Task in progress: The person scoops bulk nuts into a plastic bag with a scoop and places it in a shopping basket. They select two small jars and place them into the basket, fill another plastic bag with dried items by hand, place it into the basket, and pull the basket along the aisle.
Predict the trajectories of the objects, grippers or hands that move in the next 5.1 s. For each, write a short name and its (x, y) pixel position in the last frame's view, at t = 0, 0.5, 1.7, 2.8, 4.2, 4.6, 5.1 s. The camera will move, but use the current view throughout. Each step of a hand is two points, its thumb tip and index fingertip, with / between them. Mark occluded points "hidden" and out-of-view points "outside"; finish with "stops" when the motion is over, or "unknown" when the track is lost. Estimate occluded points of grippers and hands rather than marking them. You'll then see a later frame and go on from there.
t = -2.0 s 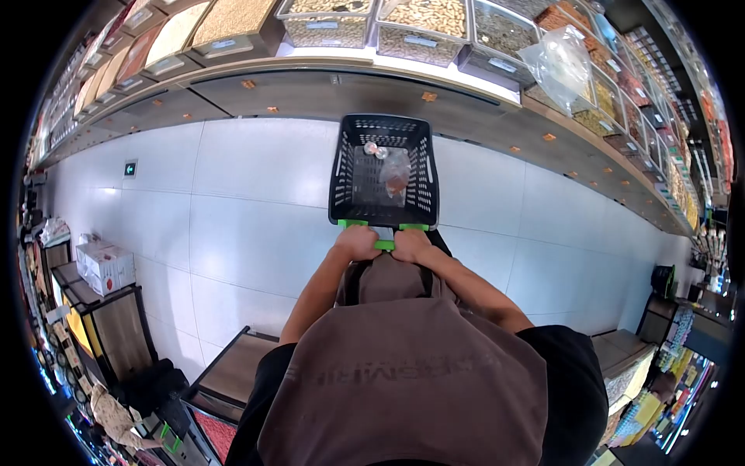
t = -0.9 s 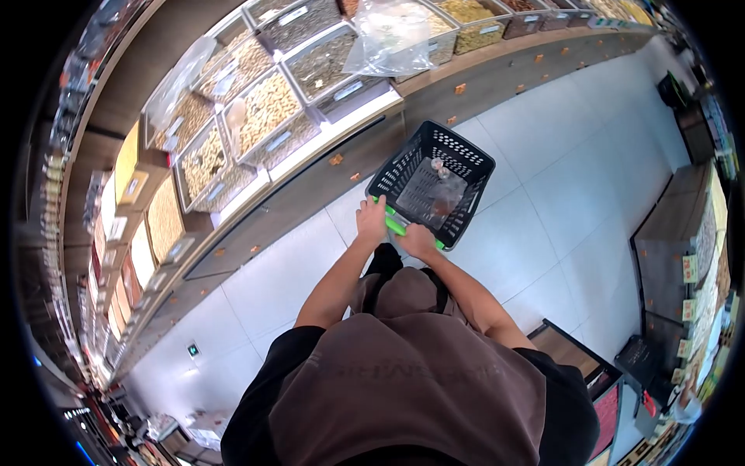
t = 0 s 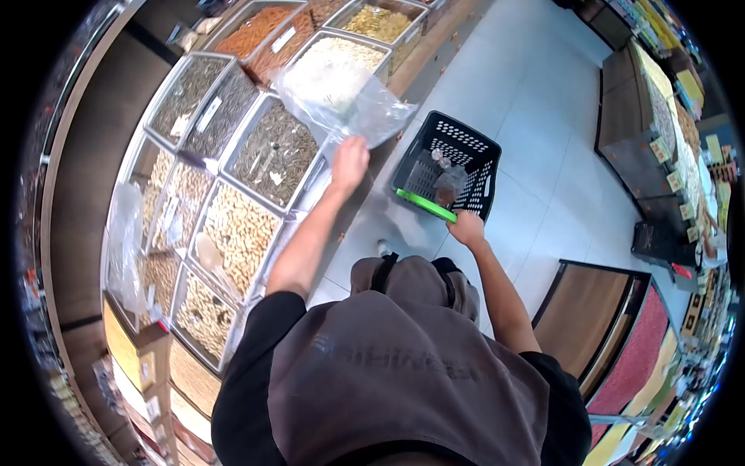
black shopping basket with green handle: (448, 168) (466, 158) (496, 91) (511, 46) (516, 12) (523, 8) (521, 4)
clear plastic bag: (343, 103) (424, 145) (479, 75) (499, 30) outside outside outside
left hand: (362, 147)/(363, 143) (453, 201)/(446, 190) (496, 100)/(492, 99) (518, 44)/(512, 43) (523, 3)/(517, 2) outside outside
right hand: (449, 222)/(455, 218) (452, 214)/(458, 215) (506, 110)/(510, 115) (526, 50)/(529, 54) (527, 8)/(530, 12) (530, 2)/(533, 6) outside/(534, 2)

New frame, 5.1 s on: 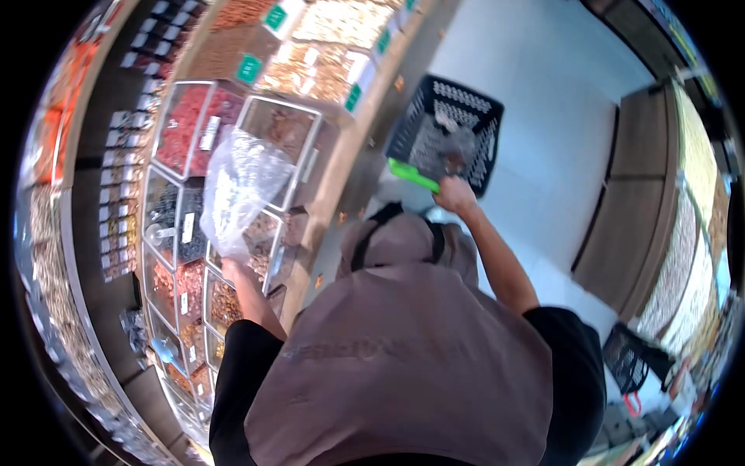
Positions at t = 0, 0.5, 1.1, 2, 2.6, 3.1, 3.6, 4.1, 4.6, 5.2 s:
black shopping basket with green handle: (446, 136) (446, 135) (446, 117) (446, 127) (446, 127) (446, 127) (446, 127) (447, 79) (445, 105) (455, 81)
clear plastic bag: (242, 190) (239, 206) stops
small plastic bag of nuts: (458, 151) (458, 151) (458, 151) (458, 151) (458, 139) (460, 133) (459, 120) stops
left hand: (219, 255)/(228, 254) (399, 189)/(397, 160) (411, 149)/(410, 146) (440, 112)/(438, 111) (457, 142)/(455, 144) (455, 144)/(452, 146) (453, 139)/(449, 140) (430, 115)/(426, 114) (421, 138)/(413, 139) (437, 108)/(411, 101)
right hand: (437, 194)/(445, 193) (437, 190)/(444, 189) (436, 165)/(443, 165) (463, 121)/(468, 124) (465, 131)/(463, 131) (467, 135)/(465, 135) (468, 132)/(468, 127) (436, 152)/(434, 148) (426, 161)/(436, 162) (443, 125)/(450, 127)

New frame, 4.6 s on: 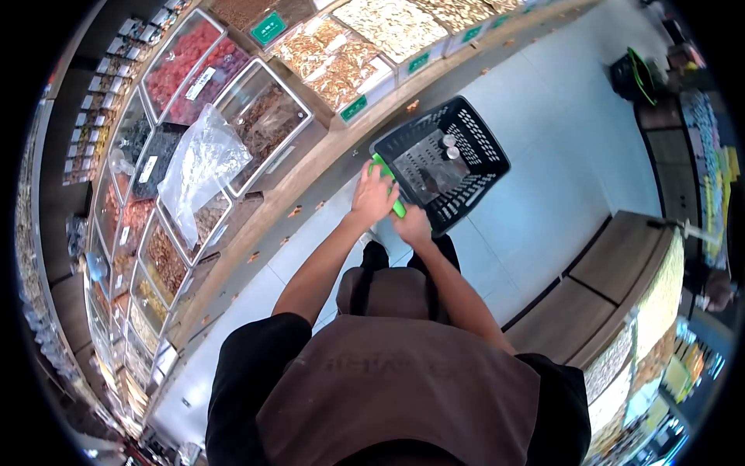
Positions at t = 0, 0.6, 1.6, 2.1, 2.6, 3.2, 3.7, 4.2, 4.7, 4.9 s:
black shopping basket with green handle: (440, 167) (463, 148) (497, 108) (459, 110) (447, 103) (450, 77) stops
clear plastic bag: (203, 169) (203, 169) (203, 169) (203, 169) (203, 169) (214, 160) (210, 164) (213, 157) (239, 155) (241, 151)
left hand: (398, 190)/(390, 185) (429, 168)/(408, 145) (441, 108)/(434, 104) (418, 84)/(420, 89) (158, 165)/(152, 166) (189, 215)/(192, 216) (205, 214)/(190, 222) (190, 212)/(201, 217) (186, 201)/(197, 207) (180, 190)/(192, 198)
right hand: (392, 212)/(401, 215) (428, 182)/(434, 185) (435, 81)/(439, 90) (431, 54)/(432, 61) (432, 52)/(432, 63) (267, 92)/(286, 96) (243, 133)/(250, 130) (223, 103)/(228, 107) (240, 80)/(254, 90) (225, 89)/(235, 94)

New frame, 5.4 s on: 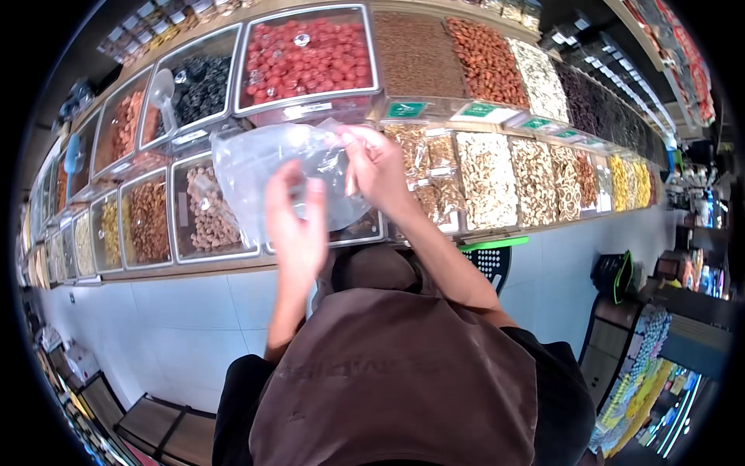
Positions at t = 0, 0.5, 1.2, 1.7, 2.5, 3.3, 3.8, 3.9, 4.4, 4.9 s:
clear plastic bag: (291, 175) (367, 177) (410, 138) (420, 136) (440, 148) (356, 205) (379, 198) (378, 200) (373, 199) (369, 204)
handful of reddish dried fruit: hidden hidden hidden (504, 62) (508, 97) hidden hidden hidden hidden hidden
left hand: (317, 181)/(296, 163) (393, 161)/(398, 165) (424, 118)/(419, 110) (432, 114)/(435, 113) (454, 125)/(451, 115) (480, 184)/(481, 175) (425, 174)/(419, 173) (429, 177)/(423, 178) (410, 178)/(405, 178) (412, 184)/(408, 182)
right hand: (347, 139)/(337, 137) (435, 176)/(419, 152) (482, 76)/(492, 55) (494, 59)/(498, 53) (504, 76)/(498, 88) (371, 199)/(345, 188) (486, 82)/(485, 76) (482, 80)/(499, 60) (481, 66)/(491, 58) (503, 46)/(503, 50)

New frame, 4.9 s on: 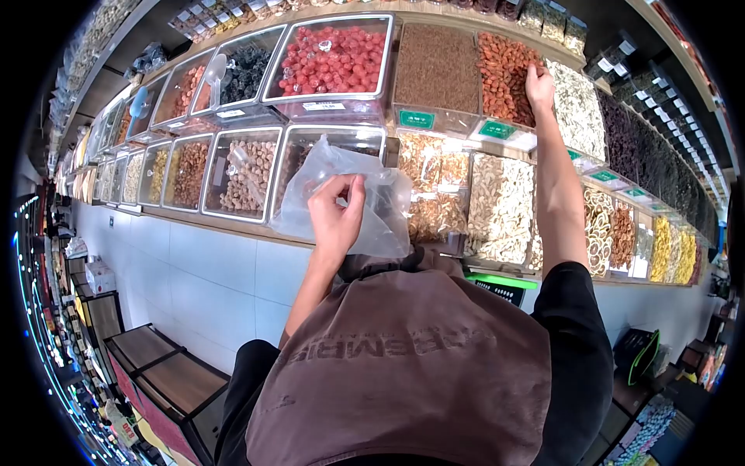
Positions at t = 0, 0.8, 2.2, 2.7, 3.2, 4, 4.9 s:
clear plastic bag: (346, 198) (337, 193) (356, 192) (355, 187) (345, 187) (358, 188) (345, 188)
handful of reddish dried fruit: (536, 72) (403, 219) hidden hidden hidden hidden hidden
handful of reddish dried fruit: hidden hidden hidden (531, 78) (453, 181) hidden hidden
left hand: (359, 179)/(359, 178) (361, 169)/(366, 172) (369, 189)/(368, 188) (370, 189)/(369, 187) (366, 178)/(365, 175) (375, 185)/(375, 182) (369, 187)/(368, 182)
right hand: (529, 63)/(533, 69) (395, 194)/(392, 210) (497, 91)/(517, 80) (524, 69)/(530, 73) (449, 153)/(442, 164) (448, 125)/(444, 124) (489, 70)/(485, 59)

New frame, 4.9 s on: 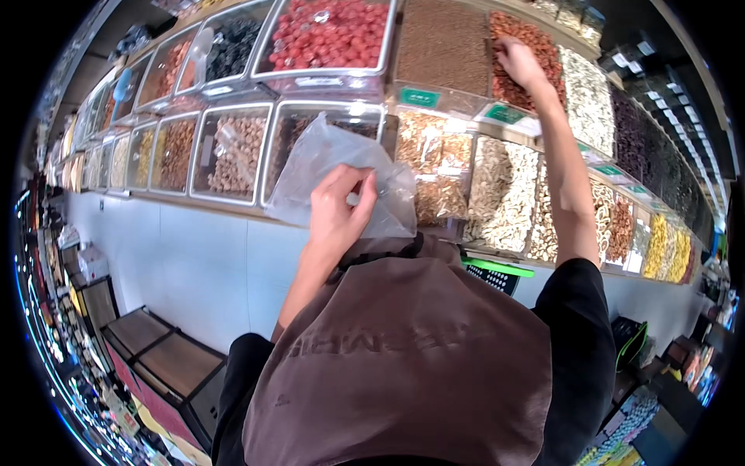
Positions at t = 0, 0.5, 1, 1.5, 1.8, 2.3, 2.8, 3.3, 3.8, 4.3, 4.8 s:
clear plastic bag: (343, 178) (333, 175) (359, 180) (360, 176) (363, 176) (357, 180) (340, 183) (334, 178) (358, 182) (361, 178) (349, 182)
handful of reddish dried fruit: hidden hidden hidden hidden hidden (545, 56) (505, 135) hidden hidden hidden hidden
left hand: (370, 178)/(369, 172) (359, 143)/(356, 143) (362, 173)/(361, 171) (369, 175)/(368, 175) (371, 173)/(370, 173) (368, 180)/(366, 180) (355, 161)/(364, 162) (348, 168)/(352, 168) (349, 162)/(355, 166) (352, 162)/(355, 169) (349, 168)/(352, 171)
right hand: (501, 52)/(498, 40) (433, 165)/(426, 150) (436, 133)/(432, 132) (498, 64)/(518, 45) (506, 58)/(523, 54) (542, 43)/(538, 47) (505, 108)/(501, 116) (328, 183)/(326, 181) (514, 85)/(536, 73) (515, 68)/(535, 64) (537, 58)/(545, 72)

